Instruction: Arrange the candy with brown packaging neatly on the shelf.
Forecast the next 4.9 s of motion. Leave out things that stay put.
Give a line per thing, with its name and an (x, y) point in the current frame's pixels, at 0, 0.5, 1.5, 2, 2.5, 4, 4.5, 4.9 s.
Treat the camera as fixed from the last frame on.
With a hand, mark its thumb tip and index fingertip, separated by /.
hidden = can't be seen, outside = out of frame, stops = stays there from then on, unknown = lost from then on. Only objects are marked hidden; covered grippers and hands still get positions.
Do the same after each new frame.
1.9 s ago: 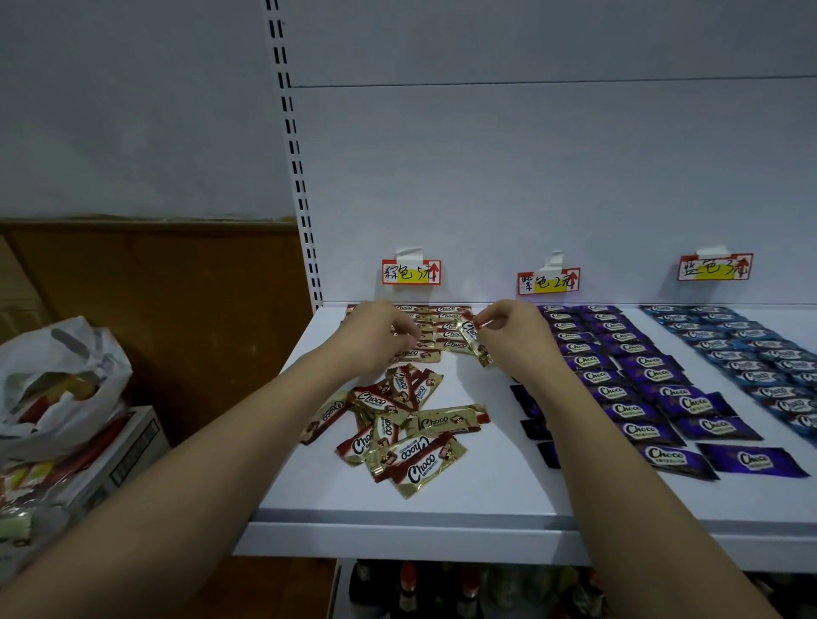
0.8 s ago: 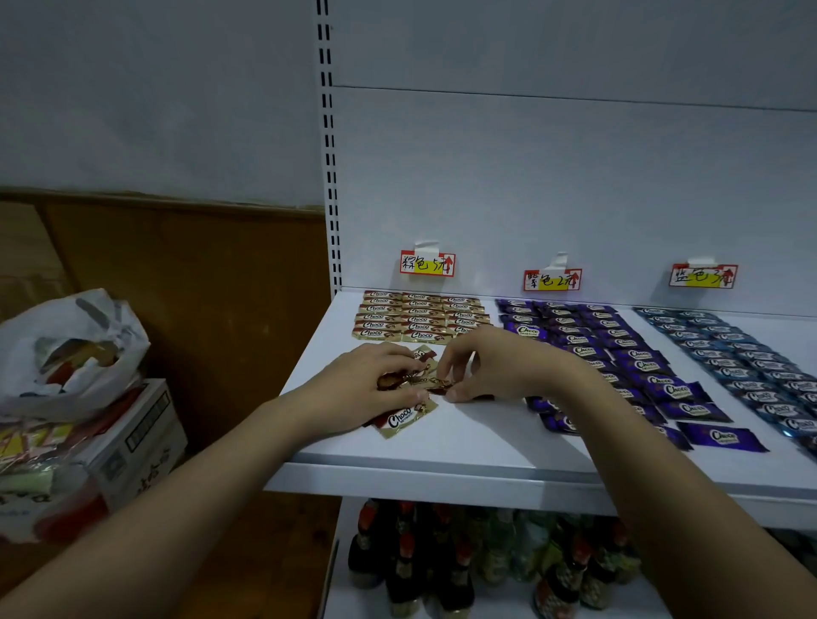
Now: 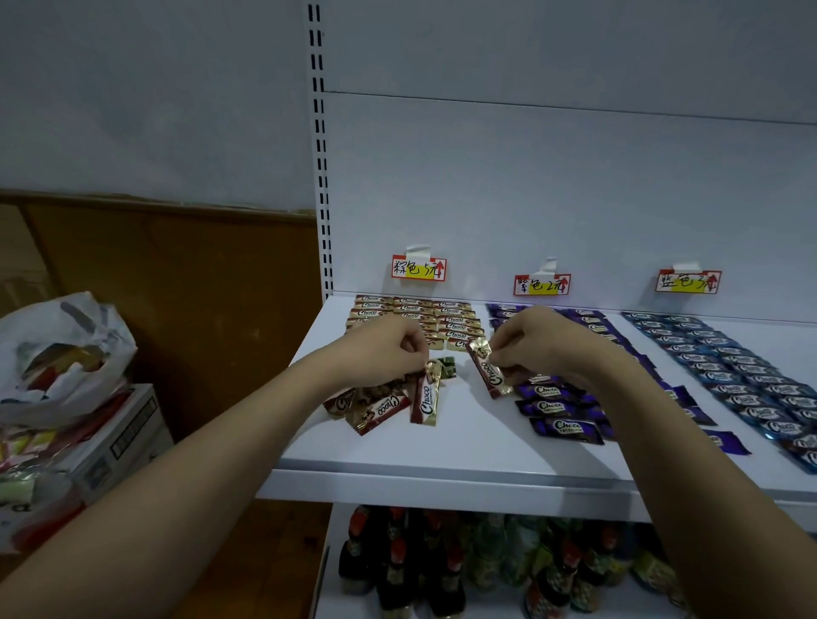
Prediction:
brown Choco candy packet: (489, 366) (479, 355) (470, 344) stops
brown Choco candy packet: (437, 369) (420, 309) (359, 332) (362, 342) (368, 347) hidden hidden hidden
brown Choco candy packet: hidden (409, 364) (378, 358) (421, 338) (409, 348) hidden hidden (413, 351)
brown Choco candy packet: hidden hidden hidden (381, 390) (381, 390) (364, 339) (377, 343) (377, 336)
brown Choco candy packet: hidden hidden hidden (407, 386) (407, 386) (406, 378) (424, 345) (462, 326)
left hand: (427, 354)/(429, 359) (415, 316)/(422, 305) (353, 338)/(361, 338) (356, 338)/(362, 330) (361, 336)/(368, 333) (350, 343)/(354, 337) (366, 350)/(368, 343) (369, 339)/(375, 332)
right hand: (496, 359)/(492, 359) (499, 350)/(493, 344) (391, 352)/(383, 356) (436, 330)/(426, 333) (424, 337)/(412, 338) (403, 388)/(386, 365) (436, 345)/(434, 336) (473, 327)/(468, 323)

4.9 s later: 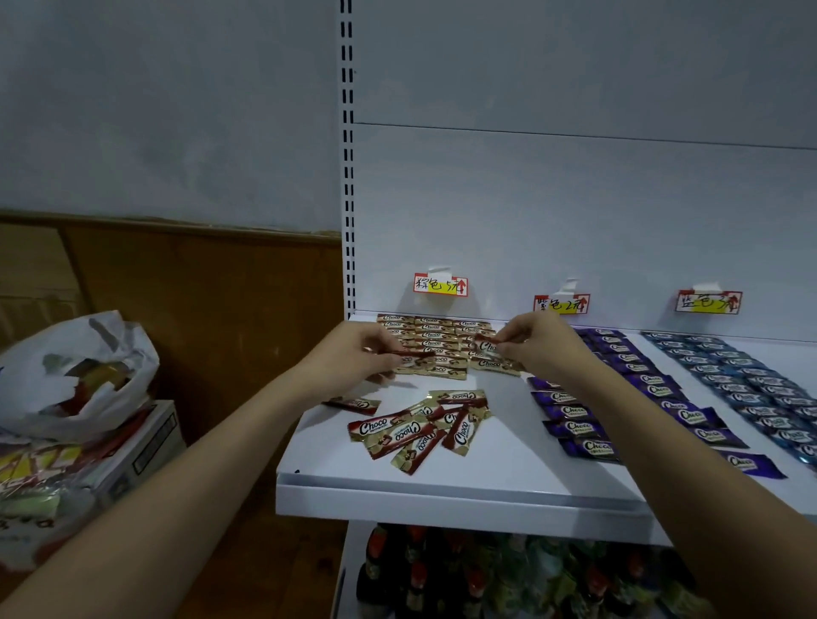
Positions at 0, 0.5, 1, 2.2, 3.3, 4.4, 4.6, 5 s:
brown Choco candy packet: (406, 356) (391, 372) (393, 378) (382, 382) (382, 382) hidden hidden hidden
brown Choco candy packet: (488, 346) (482, 373) (503, 379) hidden hidden hidden hidden hidden
brown Choco candy packet: (354, 405) (354, 405) (354, 405) (355, 362) (384, 352) (451, 378) (443, 381) (443, 381)
brown Choco candy packet: (378, 425) (378, 425) (378, 425) (378, 425) (437, 381) (497, 384) (491, 382) hidden
left hand: (398, 358)/(403, 352) (378, 366)/(382, 356) (379, 368)/(384, 359) (356, 360)/(357, 332) (374, 363)/(380, 347) (444, 362)/(450, 357) (434, 369)/(448, 369) (419, 392)/(436, 388)
right hand: (498, 347)/(493, 344) (499, 365)/(487, 369) (431, 379)/(421, 381) (376, 407)/(366, 405) (445, 372)/(437, 374) (500, 377)/(494, 375) (492, 375)/(487, 372) (457, 371)/(449, 373)

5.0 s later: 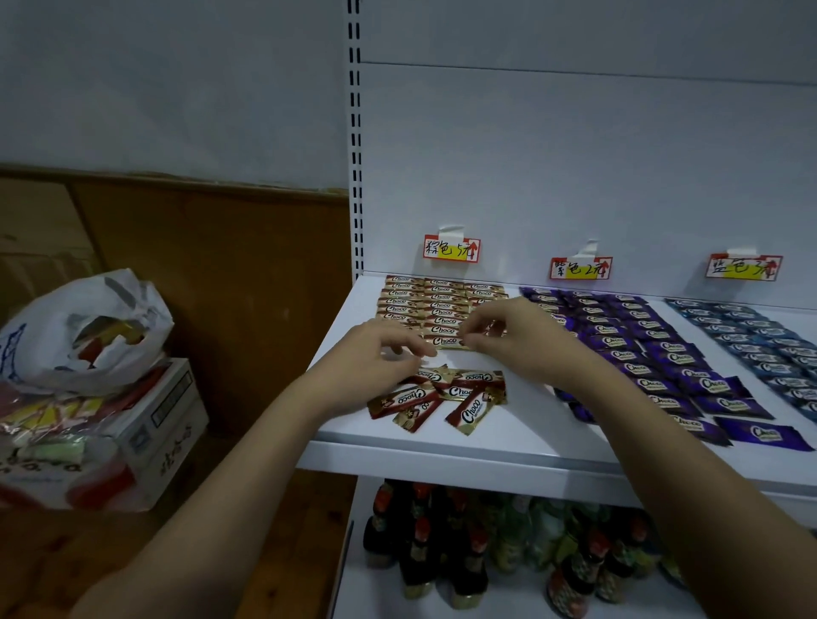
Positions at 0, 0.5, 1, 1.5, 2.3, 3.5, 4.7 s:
brown Choco candy packet: (419, 375) (427, 360) (374, 323) (386, 321) (387, 324) (396, 350) (397, 352)
brown Choco candy packet: hidden hidden (413, 371) (421, 337) (471, 327) (444, 352) (454, 359)
brown Choco candy packet: (402, 400) (402, 400) (402, 400) (402, 400) (402, 400) (402, 400) (415, 336)
left hand: (424, 352)/(441, 348) (428, 359)/(430, 351) (372, 326)/(373, 292) (370, 324)/(371, 311) (378, 336)/(387, 318) (393, 322)/(397, 314) (402, 328)/(408, 314)
right hand: (465, 332)/(457, 334) (461, 360)/(442, 357) (423, 354)/(408, 344) (421, 341)/(415, 337) (475, 336)/(482, 325) (452, 334)/(445, 336) (469, 409)/(459, 400)

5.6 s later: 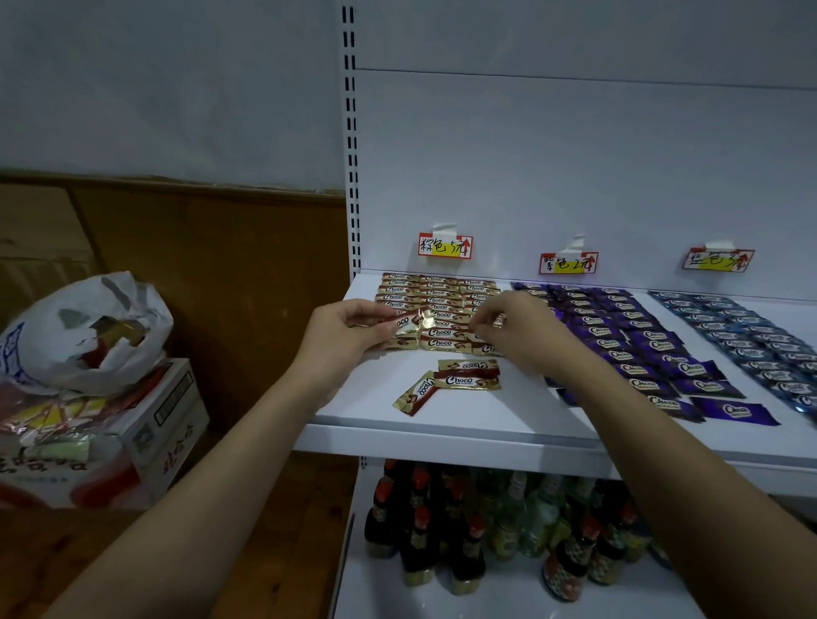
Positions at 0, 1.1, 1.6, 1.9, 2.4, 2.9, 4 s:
brown Choco candy packet: (403, 325) hidden hidden hidden (386, 354) stops
brown Choco candy packet: (485, 336) hidden (493, 354) (493, 354) (493, 354) (493, 354) hidden
brown Choco candy packet: (416, 393) (421, 394) (430, 345) (423, 335) (427, 310) (446, 339) hidden
brown Choco candy packet: (467, 365) (474, 372) (493, 377) (497, 373) (510, 334) (521, 328) (493, 358)
brown Choco candy packet: (466, 380) (466, 380) (466, 380) (466, 380) (466, 380) (466, 380) (499, 403)
left hand: (395, 327)/(397, 313) (434, 378)/(436, 362) (434, 355)/(433, 339) (423, 332)/(432, 313) (415, 319)/(428, 299) (434, 344)/(445, 330) (484, 392)/(492, 377)
right hand: (476, 324)/(469, 324) (476, 361)/(459, 367) (506, 370)/(489, 369) (511, 387)/(493, 362) (516, 346)/(503, 315) (537, 330)/(525, 325) (514, 345)/(500, 346)

